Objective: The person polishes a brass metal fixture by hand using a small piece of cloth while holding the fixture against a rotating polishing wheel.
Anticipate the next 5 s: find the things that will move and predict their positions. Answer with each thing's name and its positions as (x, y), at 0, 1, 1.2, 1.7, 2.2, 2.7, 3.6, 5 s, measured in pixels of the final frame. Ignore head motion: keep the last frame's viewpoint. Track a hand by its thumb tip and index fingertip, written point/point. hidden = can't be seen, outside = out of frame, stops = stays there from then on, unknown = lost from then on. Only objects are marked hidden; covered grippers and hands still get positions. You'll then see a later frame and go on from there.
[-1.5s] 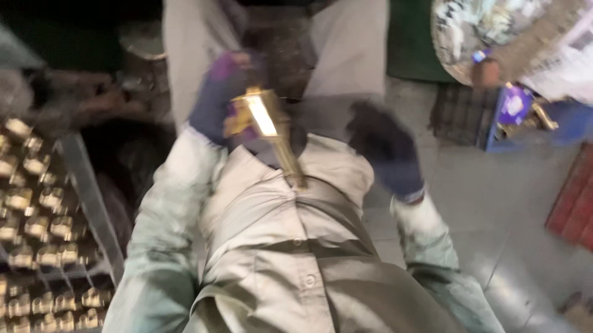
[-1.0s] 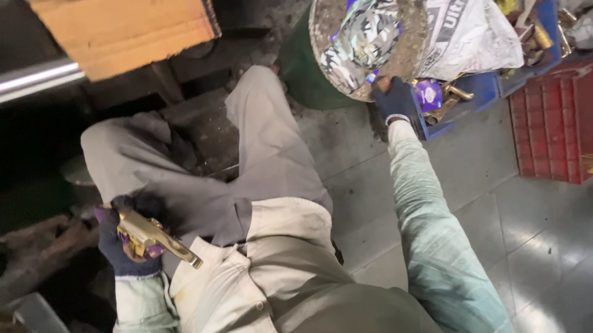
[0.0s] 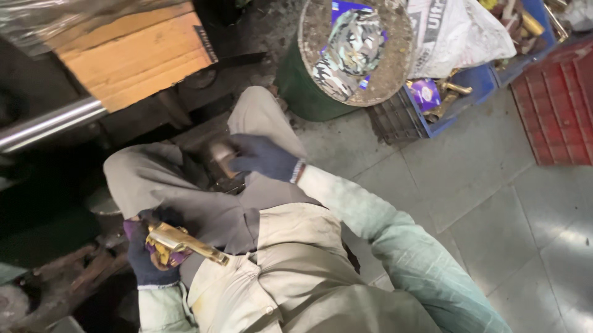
brass faucet fixture: (183, 242) (204, 235) (203, 234) (214, 229) (236, 196) (234, 187) (210, 129) (200, 133)
purple and yellow cloth: (161, 254) (173, 244) (171, 244) (182, 244) (199, 214) (205, 212) (198, 160) (189, 161)
brown polishing compound block: (222, 157) (191, 145) (203, 129) (363, 105) (367, 88) (375, 100) stops
left hand: (135, 228)/(151, 217) (155, 218)/(165, 214) (152, 222)/(164, 216) (165, 220)/(171, 211) (196, 194)/(196, 182) (194, 193)/(196, 185) (189, 145)/(186, 137) (177, 147)/(169, 135)
right hand: (233, 162)/(225, 146) (196, 144)/(192, 138) (206, 127)/(207, 128) (353, 113)/(363, 98) (365, 90)/(370, 78) (249, 192)/(236, 165) (226, 122)/(229, 114) (216, 133)/(224, 118)

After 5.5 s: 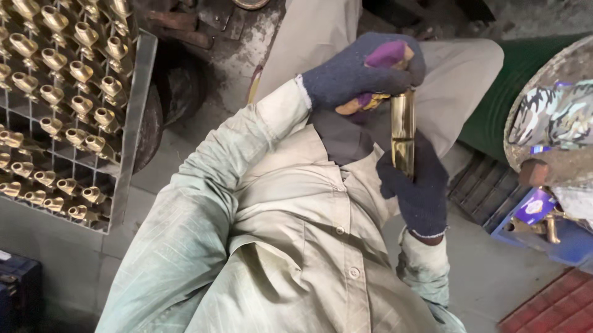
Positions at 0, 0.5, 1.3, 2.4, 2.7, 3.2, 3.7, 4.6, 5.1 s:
brass faucet fixture: (402, 130) (403, 145) (400, 150) (399, 146) (400, 144) (397, 146) (399, 138) (414, 23) (413, 27)
purple and yellow cloth: (374, 93) (387, 106) (382, 112) (379, 107) (379, 108) (372, 110) (363, 105) (368, 37) (369, 42)
left hand: (403, 86)/(408, 75) (421, 105)/(427, 99) (421, 107)/(426, 102) (411, 98)/(421, 97) (412, 100)/(421, 96) (405, 101)/(413, 96) (388, 85)/(387, 83) (372, 20)/outside (368, 26)/outside
right hand: (384, 165)/(399, 129) (376, 182)/(386, 153) (370, 187)/(384, 152) (360, 181)/(409, 146) (376, 180)/(395, 150) (373, 182)/(400, 151) (381, 167)/(421, 138) (420, 47)/(447, 25) (416, 53)/(438, 41)

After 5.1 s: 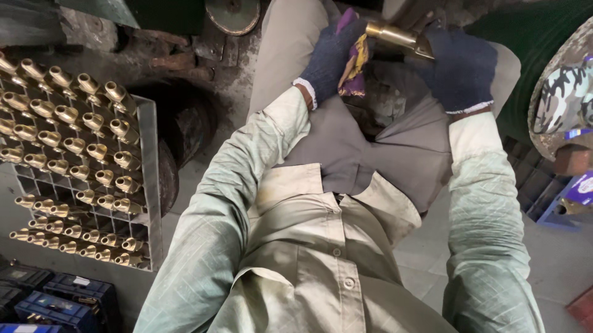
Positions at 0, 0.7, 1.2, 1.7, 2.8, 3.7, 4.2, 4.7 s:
brass faucet fixture: (398, 38) (382, 37) (383, 37) (383, 35) (412, 167) (411, 194) (411, 194) (405, 197)
purple and yellow cloth: (355, 61) (341, 57) (344, 58) (346, 58) (388, 131) (395, 156) (398, 156) (388, 163)
left hand: (351, 45)/(364, 17) (341, 35)/(344, 25) (345, 25)/(351, 36) (344, 43)/(350, 16) (425, 117)/(440, 101) (430, 149)/(443, 140) (436, 148)/(451, 133) (423, 153)/(433, 148)
right hand: (407, 63)/(429, 47) (393, 58)/(406, 43) (393, 58)/(407, 42) (395, 59)/(415, 50) (382, 208)/(417, 164) (372, 233)/(399, 201) (369, 234)/(400, 205) (366, 236)/(398, 200)

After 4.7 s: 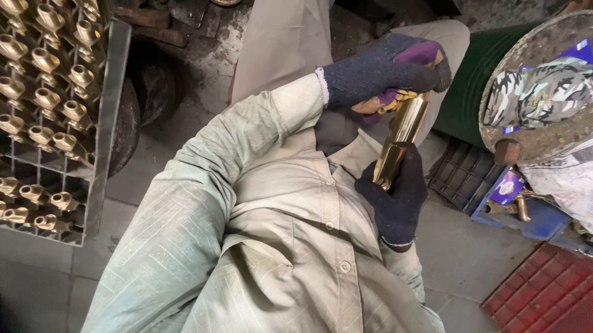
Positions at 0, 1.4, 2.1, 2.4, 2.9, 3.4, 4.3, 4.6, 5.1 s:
brass faucet fixture: (402, 133) (376, 21) (376, 17) (382, 13) (402, 106) (400, 115) (393, 108) (395, 106) (394, 88)
purple and yellow cloth: (391, 96) (338, 37) (341, 32) (342, 26) (363, 77) (366, 82) (367, 76) (369, 72) (357, 77)
left hand: (428, 81)/(434, 81) (334, 30)/outside outside/(350, 7) outside (390, 50)/(393, 52) (392, 55)/(398, 56) (399, 49)/(390, 49) (393, 46)/(399, 49) (365, 67)/(376, 55)
right hand: (356, 181)/(391, 141) (385, 38)/(402, 26) (383, 37)/(400, 34) (383, 35)/(401, 26) (386, 127)/(418, 108) (383, 141)/(420, 118) (378, 152)/(406, 122) (380, 147)/(392, 152) (379, 128)/(390, 139)

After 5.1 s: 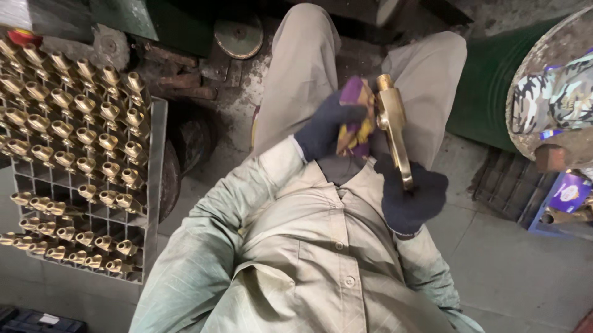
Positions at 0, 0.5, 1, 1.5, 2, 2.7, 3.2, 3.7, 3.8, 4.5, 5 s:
brass faucet fixture: (394, 124) (385, 86) (384, 63) (384, 61) (384, 58) (388, 138) (386, 150) (382, 149) (383, 149) (389, 66) (388, 65)
purple and yellow cloth: (356, 118) (365, 95) (370, 70) (369, 69) (369, 68) (362, 119) (361, 131) (358, 129) (359, 127) (371, 77) (371, 73)
left hand: (362, 110)/(372, 96) (371, 74)/(376, 82) (372, 50)/(383, 46) (369, 50)/(380, 52) (375, 43)/(393, 41) (375, 142)/(392, 91) (376, 150)/(395, 96) (369, 147)/(385, 98) (371, 144)/(385, 104) (384, 60)/(394, 59) (375, 50)/(389, 50)
right hand: (385, 163)/(397, 173) (369, 109)/(389, 117) (375, 71)/(392, 75) (377, 67)/(390, 69) (378, 60)/(393, 65) (354, 197)/(364, 185) (345, 210)/(357, 197) (341, 213)/(352, 196) (341, 212)/(351, 198) (372, 90)/(386, 93) (372, 78)/(383, 79)

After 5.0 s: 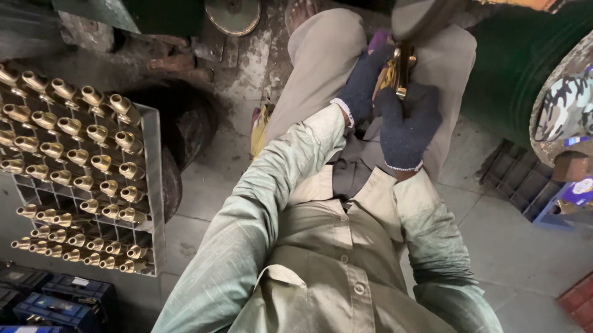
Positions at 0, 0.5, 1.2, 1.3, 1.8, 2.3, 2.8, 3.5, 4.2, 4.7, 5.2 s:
brass faucet fixture: (404, 68) (404, 66) (385, 177) (385, 181) (385, 191) (385, 188) (393, 197) (400, 191) (398, 187) (389, 138) (409, 64)
purple and yellow cloth: (385, 70) (386, 67) (355, 166) (354, 172) (355, 182) (356, 176) (362, 180) (364, 179) (366, 172) (362, 129) (385, 69)
left hand: (391, 44)/(407, 44) (387, 38)/(407, 39) (375, 188)/(386, 128) (376, 192)/(388, 134) (377, 206)/(392, 143) (378, 194)/(387, 133) (386, 203)/(398, 138) (382, 208)/(405, 139) (380, 181)/(393, 127) (365, 100)/(376, 100) (403, 52)/(413, 41)
right hand: (386, 92)/(398, 93) (393, 83)/(405, 88) (363, 232)/(369, 217) (362, 234)/(367, 218) (357, 243)/(363, 226) (362, 247)/(367, 228) (404, 250)/(360, 223) (385, 224)/(410, 207) (385, 225)/(390, 223) (377, 176)/(403, 173) (407, 88)/(426, 91)

